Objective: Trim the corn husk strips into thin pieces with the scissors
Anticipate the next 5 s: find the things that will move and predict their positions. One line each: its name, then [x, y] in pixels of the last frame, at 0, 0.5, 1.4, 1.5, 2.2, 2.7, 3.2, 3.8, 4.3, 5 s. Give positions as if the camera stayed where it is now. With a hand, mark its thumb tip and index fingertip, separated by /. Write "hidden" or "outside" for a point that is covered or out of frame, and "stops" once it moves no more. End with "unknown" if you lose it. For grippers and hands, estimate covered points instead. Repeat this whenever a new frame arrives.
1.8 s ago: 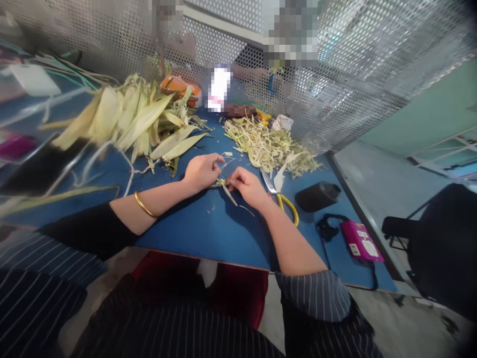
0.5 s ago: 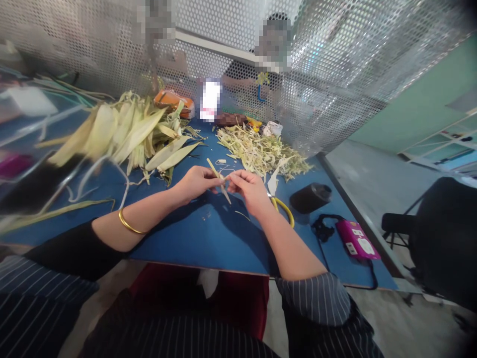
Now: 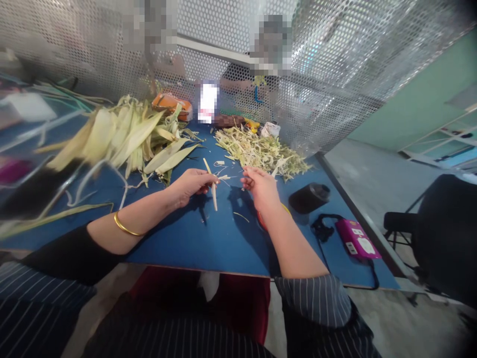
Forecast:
red and yellow handled scissors: [283, 210] [283, 210] [266, 198] [267, 199] [246, 209] [237, 206] [232, 202] [231, 205] [240, 202] [210, 182]
thin knotted corn husk strip: [212, 182] [213, 183] [207, 177] [206, 176] [207, 173] [206, 171] [209, 174] [209, 176] [204, 164] [188, 144]
left hand: [220, 181]/[216, 186] [221, 182]/[216, 188] [215, 175]/[211, 180] [214, 174]/[211, 179] [212, 170]/[209, 175] [210, 167]/[208, 173] [215, 171]/[212, 179] [215, 173]/[212, 180] [199, 154]/[198, 158] [180, 137]/[179, 141]
right hand: [248, 169]/[245, 168] [222, 185]/[218, 182] [276, 219]/[275, 202] [276, 219]/[277, 198] [242, 218]/[239, 208] [233, 216]/[231, 210] [227, 207]/[227, 209] [224, 210]/[226, 212] [234, 208]/[236, 208] [210, 184]/[213, 188]

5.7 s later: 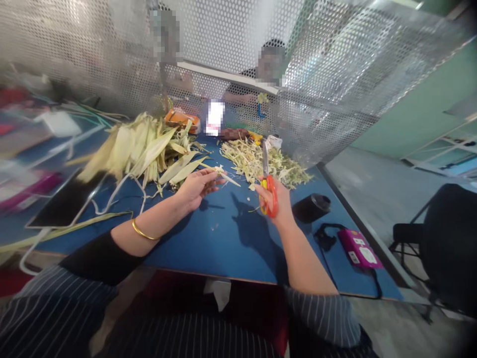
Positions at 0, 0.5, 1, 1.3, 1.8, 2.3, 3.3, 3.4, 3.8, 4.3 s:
red and yellow handled scissors: [267, 179] [246, 197] [241, 199] [242, 200] [240, 200] [242, 200] [242, 204] [243, 204] [242, 206] [250, 198]
thin knotted corn husk strip: [221, 174] [211, 164] [212, 167] [214, 170] [214, 171] [210, 166] [216, 173] stops
left hand: [220, 174]/[221, 174] [215, 167]/[214, 167] [218, 170]/[213, 164] [221, 172]/[217, 168] [221, 174]/[217, 170] [217, 168]/[207, 165] [217, 175]/[218, 174] stops
right hand: [254, 184]/[258, 179] [239, 210]/[241, 194] [240, 203]/[233, 202] [239, 202]/[232, 202] [235, 203]/[233, 208] [246, 204]/[233, 204] [249, 198]/[230, 208] [249, 197]/[231, 209] [248, 198]/[231, 213] [260, 195]/[236, 200]

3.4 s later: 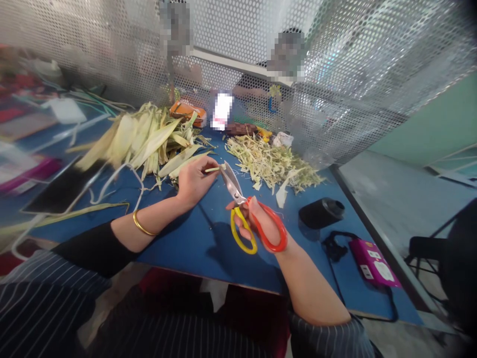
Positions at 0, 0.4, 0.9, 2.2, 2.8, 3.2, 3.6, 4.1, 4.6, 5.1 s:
red and yellow handled scissors: [244, 204] [243, 205] [252, 198] [252, 193] [243, 198] [242, 198] [241, 199] [248, 196] [246, 200] [245, 203]
thin knotted corn husk strip: [218, 169] [218, 170] [220, 167] [215, 159] [218, 163] [219, 164] [219, 163] [218, 164] [221, 173] [222, 177]
left hand: [219, 172]/[219, 170] [219, 172]/[221, 170] [222, 170]/[218, 168] [215, 162]/[213, 160] [220, 167]/[218, 165] [219, 167]/[218, 165] [218, 167]/[218, 165] [217, 165]/[216, 167] [222, 179]/[225, 183] [222, 184]/[222, 188]
right hand: [252, 196]/[231, 208] [250, 197]/[230, 212] [264, 195]/[237, 198] [241, 203]/[245, 190] [234, 206]/[240, 199] [234, 206]/[238, 201] [233, 207]/[238, 201] [238, 205]/[243, 196] [237, 212]/[244, 200] [237, 213]/[243, 208]

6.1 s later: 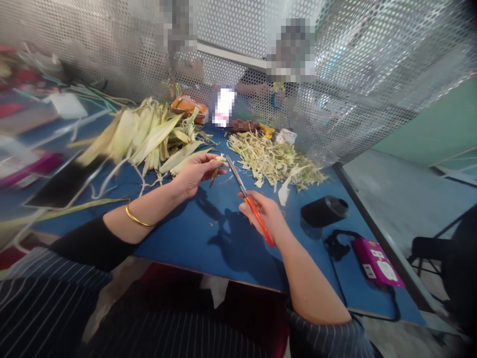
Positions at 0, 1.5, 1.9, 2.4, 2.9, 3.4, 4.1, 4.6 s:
red and yellow handled scissors: [247, 197] hidden [246, 200] [249, 200] [247, 203] [247, 202] [246, 203] [256, 196]

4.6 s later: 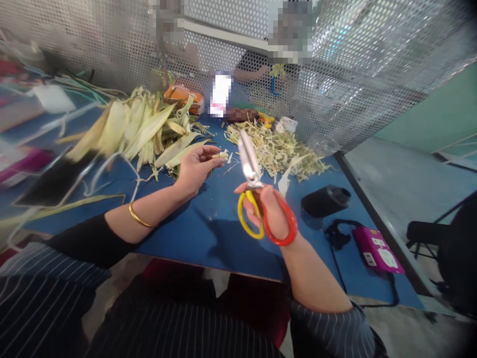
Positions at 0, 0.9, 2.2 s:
red and yellow handled scissors: [255, 188] [240, 199] [240, 199]
thin knotted corn husk strip: [221, 156] [232, 172] [240, 176]
left hand: [224, 159]/[219, 152] [233, 170]/[234, 172] [239, 182]/[238, 184]
right hand: [262, 184]/[241, 193] [244, 182]/[243, 168] [243, 175]/[243, 174]

